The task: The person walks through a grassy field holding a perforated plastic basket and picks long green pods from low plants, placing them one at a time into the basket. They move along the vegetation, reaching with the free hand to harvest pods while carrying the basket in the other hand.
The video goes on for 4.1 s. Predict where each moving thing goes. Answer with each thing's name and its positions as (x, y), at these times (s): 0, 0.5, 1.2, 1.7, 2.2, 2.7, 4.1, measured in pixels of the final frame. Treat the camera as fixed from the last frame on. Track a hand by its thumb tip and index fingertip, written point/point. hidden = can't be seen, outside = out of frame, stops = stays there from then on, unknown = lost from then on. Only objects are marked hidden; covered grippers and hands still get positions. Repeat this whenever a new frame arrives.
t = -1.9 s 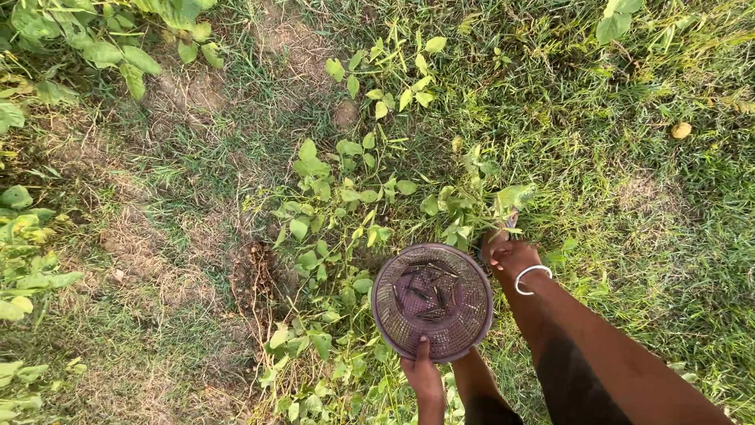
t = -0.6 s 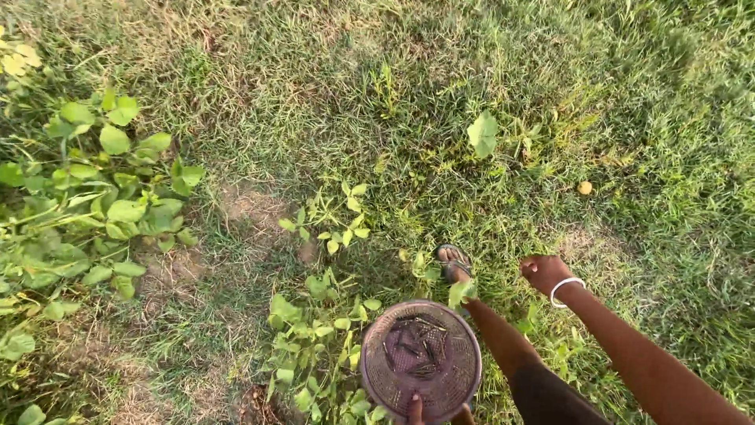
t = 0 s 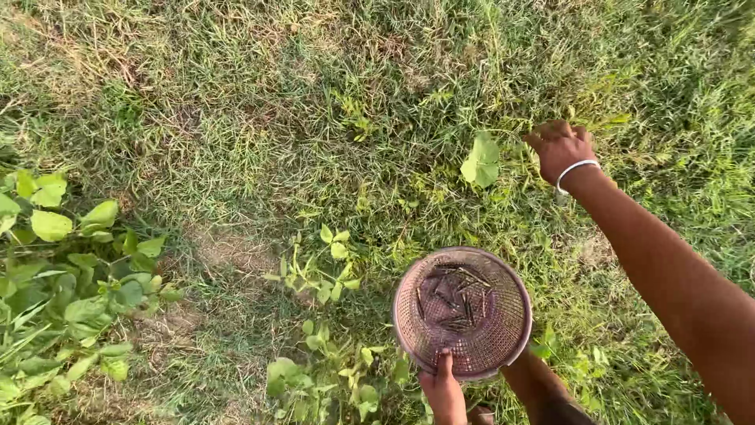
purple perforated plastic basket: (461, 313) (456, 308) (434, 319) (400, 401) outside outside outside
left hand: (444, 353)/(440, 358) (438, 345)/(436, 340) (425, 363)/(430, 362) outside outside outside outside
right hand: (553, 154)/(529, 132) (535, 170)/(541, 167) (514, 212)/(525, 216) outside outside outside (301, 403)/(298, 394)

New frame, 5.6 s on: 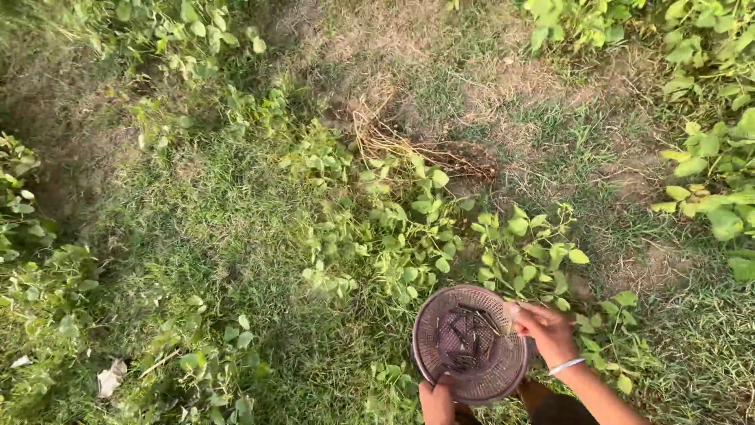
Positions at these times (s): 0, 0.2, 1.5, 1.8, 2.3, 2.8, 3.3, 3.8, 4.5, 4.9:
purple perforated plastic basket: (472, 344) (434, 330) (375, 250) (390, 241) (408, 246) (406, 235) (408, 235) (407, 229) (411, 239) (398, 217)
thin dark bean pod: (511, 321) (437, 351) hidden hidden hidden hidden hidden hidden hidden hidden
left hand: (446, 375)/(440, 379) (407, 366)/(410, 369) (353, 275)/(350, 278) (371, 257)/(369, 264) (387, 258)/(388, 266) (388, 250)/(388, 259) (389, 250)/(390, 258) (390, 242)/(393, 249) (394, 251)/(395, 260) (382, 230)/(369, 228)
right hand: (520, 310)/(515, 301) (435, 350)/(431, 343) (443, 215)/(439, 213) (447, 204)/(448, 209) (442, 203)/(446, 206) (463, 213)/(463, 218) (429, 181)/(430, 183) (441, 187)/(443, 189) (444, 199)/(446, 205) (430, 184)/(429, 184)

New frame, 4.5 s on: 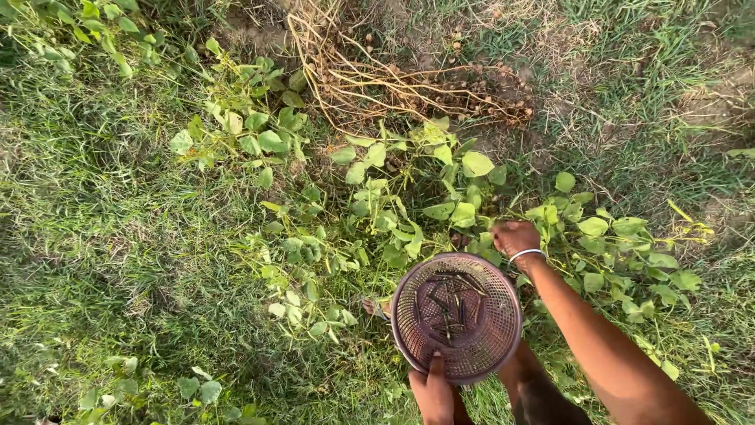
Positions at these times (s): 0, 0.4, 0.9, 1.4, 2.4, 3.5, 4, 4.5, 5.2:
purple perforated plastic basket: (455, 318) (451, 328) (425, 365) outside outside outside outside (130, 204) (186, 129)
left hand: (435, 355)/(435, 358) (429, 369)/(395, 345) (402, 419)/(402, 411) outside outside outside outside (12, 231)/(51, 221) (115, 125)/(108, 143)
right hand: (494, 227)/(495, 233) (502, 252)/(498, 250) outside/(406, 422) outside outside outside outside (14, 226)/(60, 199) outside

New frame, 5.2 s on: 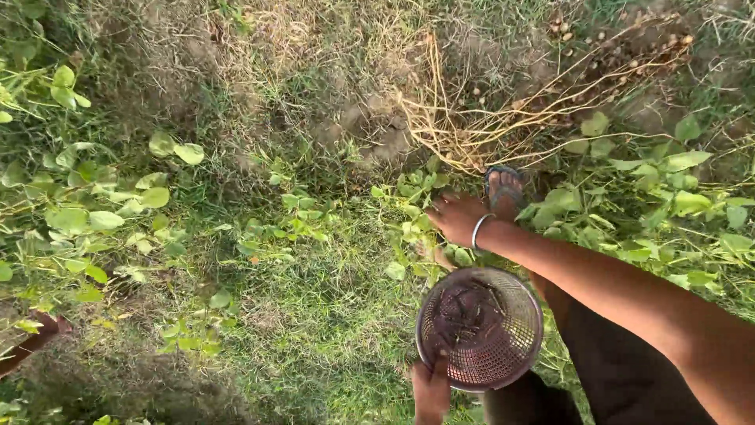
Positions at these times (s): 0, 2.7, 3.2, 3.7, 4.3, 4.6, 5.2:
purple perforated plastic basket: (479, 328) outside outside hidden hidden hidden outside
left hand: (442, 355)/(449, 371) outside unknown

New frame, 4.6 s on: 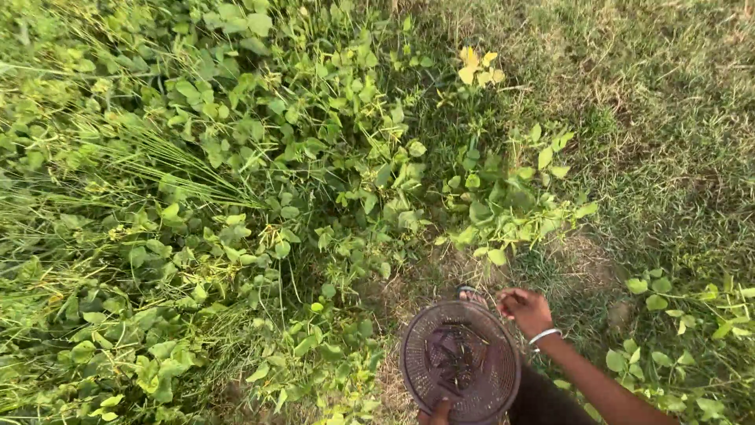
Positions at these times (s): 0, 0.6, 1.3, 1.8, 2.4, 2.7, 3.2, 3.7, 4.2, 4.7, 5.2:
purple perforated plastic basket: (460, 362) (449, 308) (438, 294) (437, 294) (445, 306) (436, 303) (435, 244) (424, 288) (433, 287) (429, 274) (415, 273)
left hand: (444, 378)/(435, 373) (434, 327)/(427, 335) (426, 317)/(422, 323) (426, 326)/(428, 324) (428, 335)/(428, 327) (424, 333)/(420, 331) (429, 272)/(420, 271) (418, 304)/(412, 305) (425, 306)/(429, 314) (422, 291)/(424, 295) (402, 293)/(408, 295)
right hand: (504, 296)/(497, 294) (495, 244)/(490, 246) (489, 238)/(487, 244) (449, 270)/(449, 270) (537, 253)/(534, 243) (586, 232)/(587, 229) (568, 187)/(561, 187) (480, 221)/(478, 205) (475, 250)/(476, 241) (467, 232)/(476, 238) (452, 230)/(456, 228)

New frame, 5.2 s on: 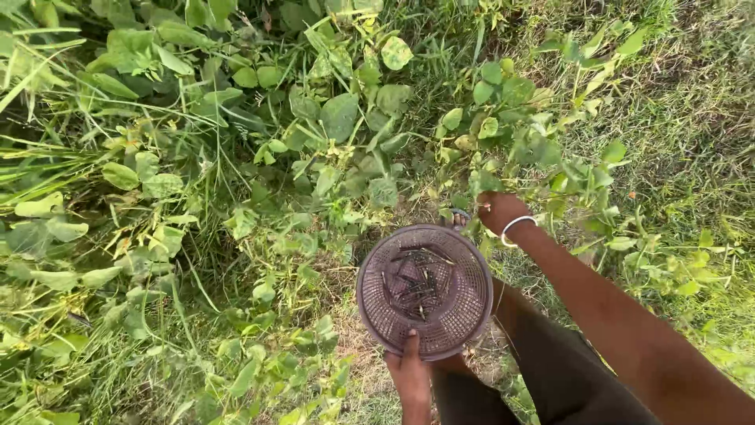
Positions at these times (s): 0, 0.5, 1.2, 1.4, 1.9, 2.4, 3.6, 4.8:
purple perforated plastic basket: (425, 292) (395, 307) (390, 311) (382, 309) (375, 291) (342, 283) (323, 319) (273, 376)
left hand: (412, 334)/(418, 329) (378, 348)/(381, 342) (378, 354)/(387, 355) (377, 354)/(386, 354) (381, 337)/(386, 333) (358, 328)/(364, 317) (332, 363)/(338, 360) outside/(289, 414)
right hand: (478, 211)/(480, 203) (458, 222)/(456, 209) (357, 185)/(363, 166) (351, 180)/(359, 179) (370, 178)/(367, 186) (309, 306)/(306, 299) (324, 152)/(312, 170) outside

